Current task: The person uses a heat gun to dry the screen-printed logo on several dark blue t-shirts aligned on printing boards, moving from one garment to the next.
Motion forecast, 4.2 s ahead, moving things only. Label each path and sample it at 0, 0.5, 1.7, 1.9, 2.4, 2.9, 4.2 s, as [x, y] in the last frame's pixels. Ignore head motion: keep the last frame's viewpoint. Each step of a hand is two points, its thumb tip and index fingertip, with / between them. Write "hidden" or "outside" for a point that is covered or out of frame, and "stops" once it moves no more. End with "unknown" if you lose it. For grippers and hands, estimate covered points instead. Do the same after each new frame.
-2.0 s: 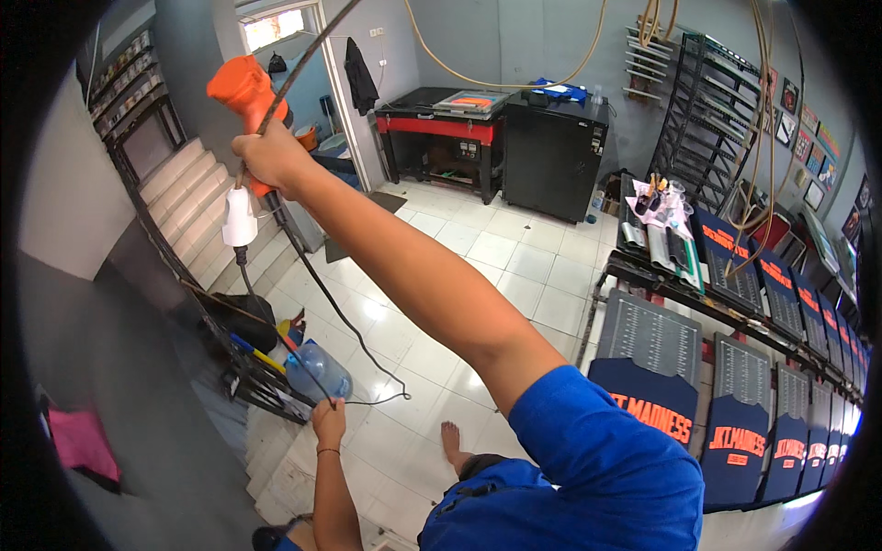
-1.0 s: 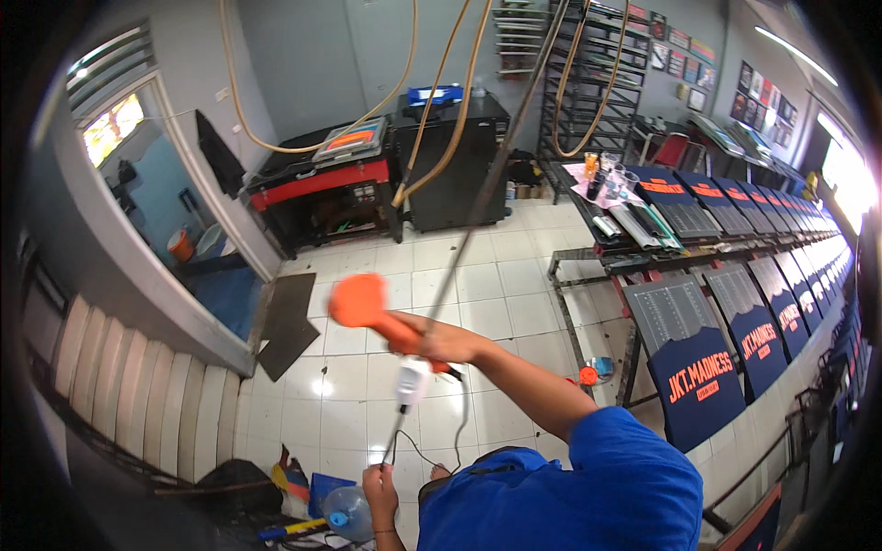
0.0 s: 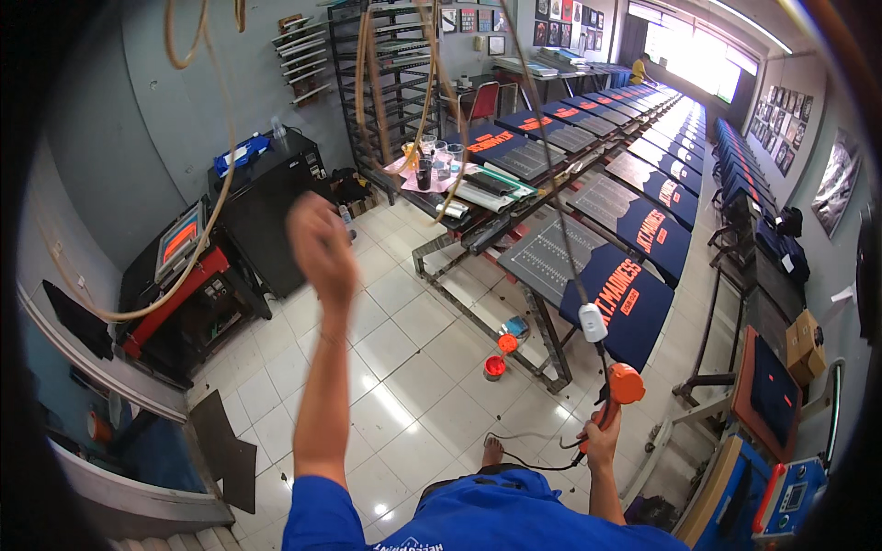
orange heat gun: [619, 393] [592, 332] [346, 166] [338, 155] [317, 149] [285, 163] [191, 235]
black power cord: [531, 448] [566, 396] [332, 245] [317, 239] [312, 187] [266, 218] hidden
beige extension cable with white socket: [591, 322] [548, 265] [305, 159] [321, 149] [356, 123] [313, 153] hidden
left hand: [333, 224]/[327, 207] [378, 187]/[427, 253] unknown
right hand: [589, 424]/[607, 397] [573, 368]/[579, 346] [342, 185]/[344, 181] [336, 167]/[338, 165] [314, 160]/[316, 160] [276, 175]/[285, 171] [193, 237]/[193, 244]

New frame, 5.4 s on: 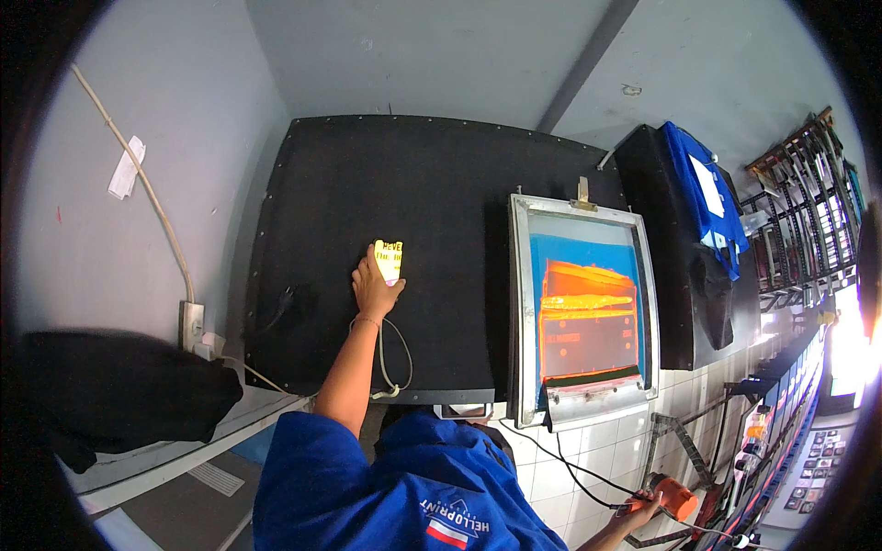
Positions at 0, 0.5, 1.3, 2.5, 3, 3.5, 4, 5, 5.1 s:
orange heat gun: [667, 500] [673, 494] [685, 491] [772, 430] [795, 394] [791, 383] [790, 402] [781, 428] [781, 428]
black power cord: hidden hidden hidden [738, 414] [780, 378] [809, 342] [802, 334] [775, 359] [775, 361]
beige extension cable with white socket: [741, 541] [741, 540] [740, 539] [773, 492] [783, 454] [803, 411] [816, 381] [786, 400] [785, 402]
left hand: [399, 282]/[371, 246] [383, 330]/[360, 297] [378, 322]/[366, 310] [717, 409]/[712, 408] [781, 382]/[777, 380] [810, 342]/[806, 340] [811, 342]/[808, 339] [782, 369]/[778, 364] [782, 370]/[778, 365]
right hand: [663, 493]/[657, 492] [666, 490]/[659, 489] [678, 496]/[669, 494] [764, 432]/[764, 428] [790, 389]/[788, 391] [789, 376]/[787, 378] [791, 390]/[787, 397] [784, 417]/[780, 420] [784, 417]/[780, 420]

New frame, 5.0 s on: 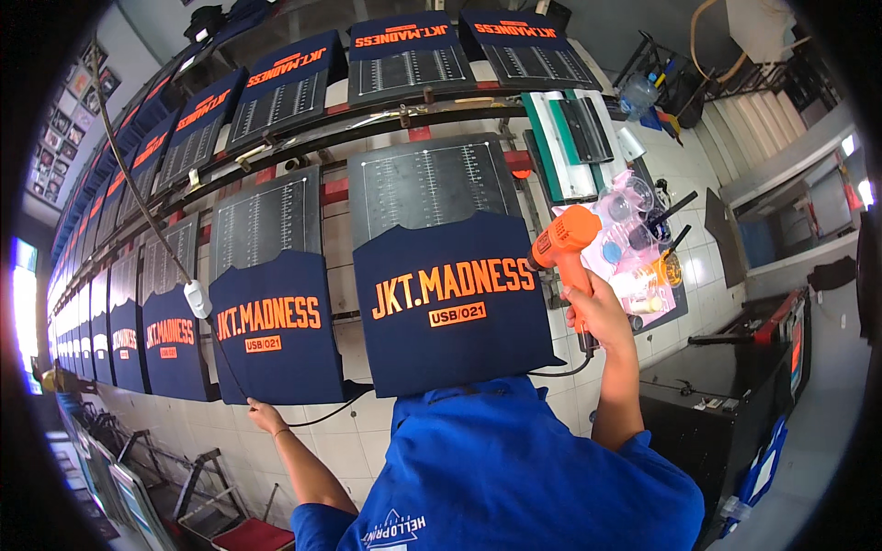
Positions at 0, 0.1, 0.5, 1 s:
black power cord: [283, 422] [282, 418] [245, 388] [248, 391]

